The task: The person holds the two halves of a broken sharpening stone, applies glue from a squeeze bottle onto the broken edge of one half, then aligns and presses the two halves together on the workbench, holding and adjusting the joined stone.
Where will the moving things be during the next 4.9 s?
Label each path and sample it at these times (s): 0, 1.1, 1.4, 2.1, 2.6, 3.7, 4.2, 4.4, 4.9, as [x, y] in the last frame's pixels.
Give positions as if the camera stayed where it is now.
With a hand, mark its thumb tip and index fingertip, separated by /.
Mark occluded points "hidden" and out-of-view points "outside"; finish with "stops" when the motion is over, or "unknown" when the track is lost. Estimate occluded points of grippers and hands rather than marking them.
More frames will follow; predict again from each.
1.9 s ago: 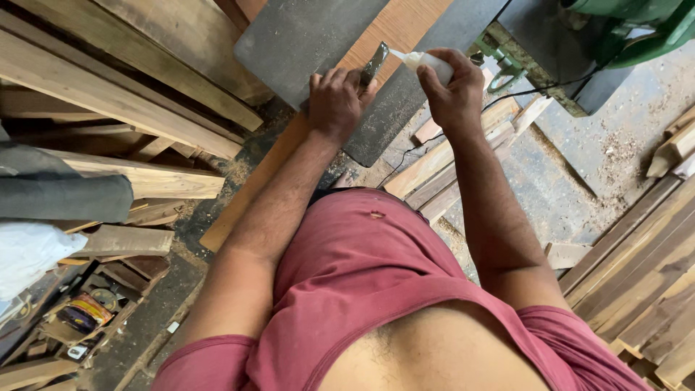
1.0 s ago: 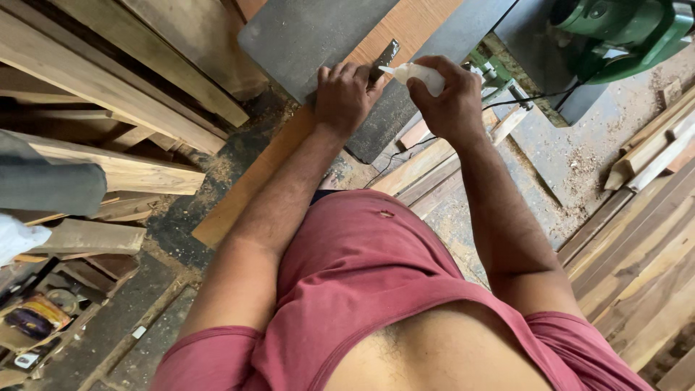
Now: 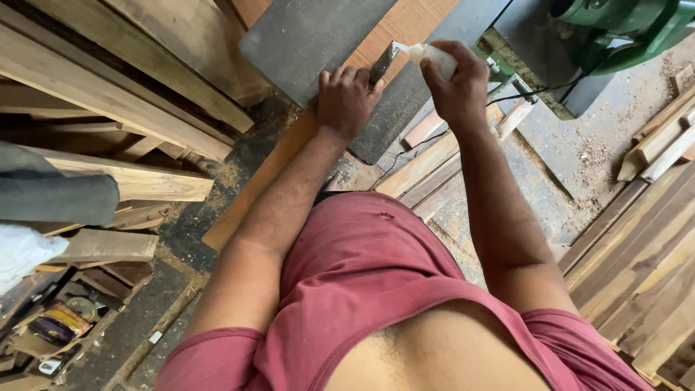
white squeeze glue bottle: [433, 59] [379, 143] [377, 156] [366, 157] [361, 179] hidden hidden hidden hidden
green bottle cap: hidden [334, 118] [342, 132] [335, 137] [365, 168] hidden hidden hidden hidden
left hand: [383, 79]/[369, 69] [305, 106]/[311, 82] [314, 116]/[325, 88] [261, 63]/[309, 76] [284, 94]/[319, 137] [301, 148]/[311, 111] [310, 126]/[336, 109] [312, 128]/[340, 108] [339, 138]/[324, 97]
right hand: [425, 59]/[431, 46] [370, 153]/[366, 129] [358, 163]/[361, 141] [342, 168]/[363, 146] [340, 180]/[353, 155] unknown

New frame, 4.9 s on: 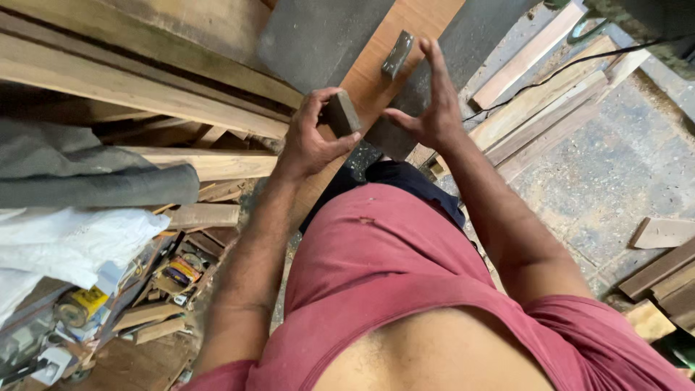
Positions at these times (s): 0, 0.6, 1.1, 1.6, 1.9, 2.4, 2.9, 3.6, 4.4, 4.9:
longer gray sharpening stone half: [399, 54] [384, 113] [378, 122] [378, 120] [387, 118] [430, 101] [407, 147] [419, 182] [440, 177] [426, 148]
shorter gray sharpening stone half: [341, 114] [306, 147] [316, 144] [316, 142] [324, 139] [334, 134] [238, 208] [218, 272] [258, 258] [262, 229]
left hand: [358, 137]/[338, 92] [334, 159]/[310, 112] [329, 154]/[318, 104] [328, 151]/[319, 101] [334, 150]/[325, 99] [354, 118]/[331, 75] [346, 137]/[245, 118] [322, 176]/[238, 198] [339, 166]/[277, 175] [340, 177]/[280, 137]
right hand: [386, 116]/[435, 45] [394, 126]/[392, 85] [394, 132]/[374, 90] [394, 133]/[373, 90] [401, 133]/[382, 87] [454, 111]/[415, 59] [476, 153]/[355, 107] [439, 176]/[375, 181] [460, 181]/[420, 161] [445, 171]/[425, 106]

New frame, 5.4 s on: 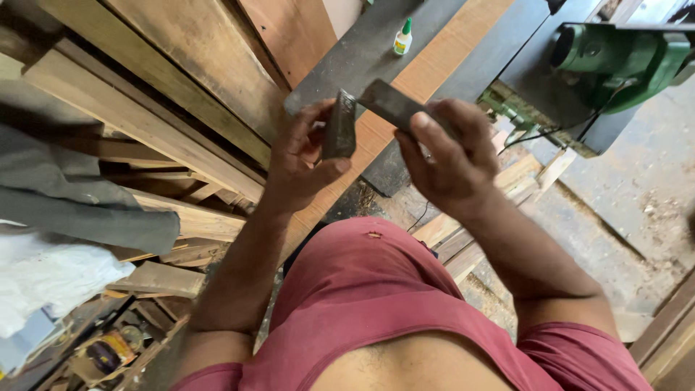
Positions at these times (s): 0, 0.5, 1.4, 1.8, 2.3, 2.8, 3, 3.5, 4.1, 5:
longer gray sharpening stone half: [400, 109] [389, 126] [416, 127] [406, 138] [408, 138] [442, 112] [437, 118] [436, 126] [421, 131] [403, 128]
shorter gray sharpening stone half: [340, 127] [341, 122] [351, 133] [344, 132] [331, 125] [346, 129] [353, 133] [364, 135] [367, 136] [368, 125]
left hand: [347, 162]/[334, 103] [352, 148]/[340, 109] [369, 154]/[337, 108] [364, 158]/[330, 107] [353, 151]/[316, 101] [359, 156]/[334, 103] [365, 159]/[345, 105] [369, 164]/[365, 108] [372, 164]/[371, 111] [365, 154]/[381, 99]
right hand: [400, 128]/[416, 117] [389, 150]/[381, 143] [421, 152]/[445, 134] [400, 152]/[403, 153] [406, 158]/[406, 160] [452, 125]/[476, 95] [460, 119]/[445, 99] [456, 123]/[460, 94] [433, 126]/[445, 98] [419, 129]/[425, 107]

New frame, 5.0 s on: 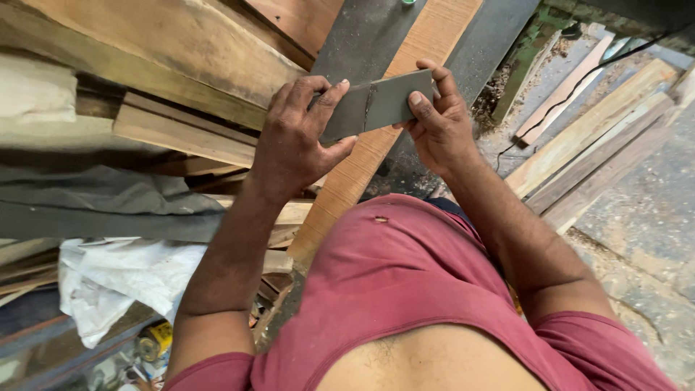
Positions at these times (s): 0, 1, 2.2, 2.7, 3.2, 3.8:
longer gray sharpening stone half: [399, 99] [409, 101] [387, 99] [375, 94] [389, 112] [400, 121]
shorter gray sharpening stone half: [342, 114] [352, 112] [338, 121] [333, 130] [337, 140] [349, 153]
left hand: [352, 143]/[344, 83] [365, 142]/[351, 86] [339, 128]/[327, 101] [335, 122]/[328, 109] [353, 151]/[333, 125] [370, 163]/[343, 141]
right hand: [415, 96]/[422, 65] [413, 123]/[430, 66] [397, 103]/[408, 76] [397, 77]/[398, 74] [412, 110]/[414, 86] [425, 126]/[401, 83]

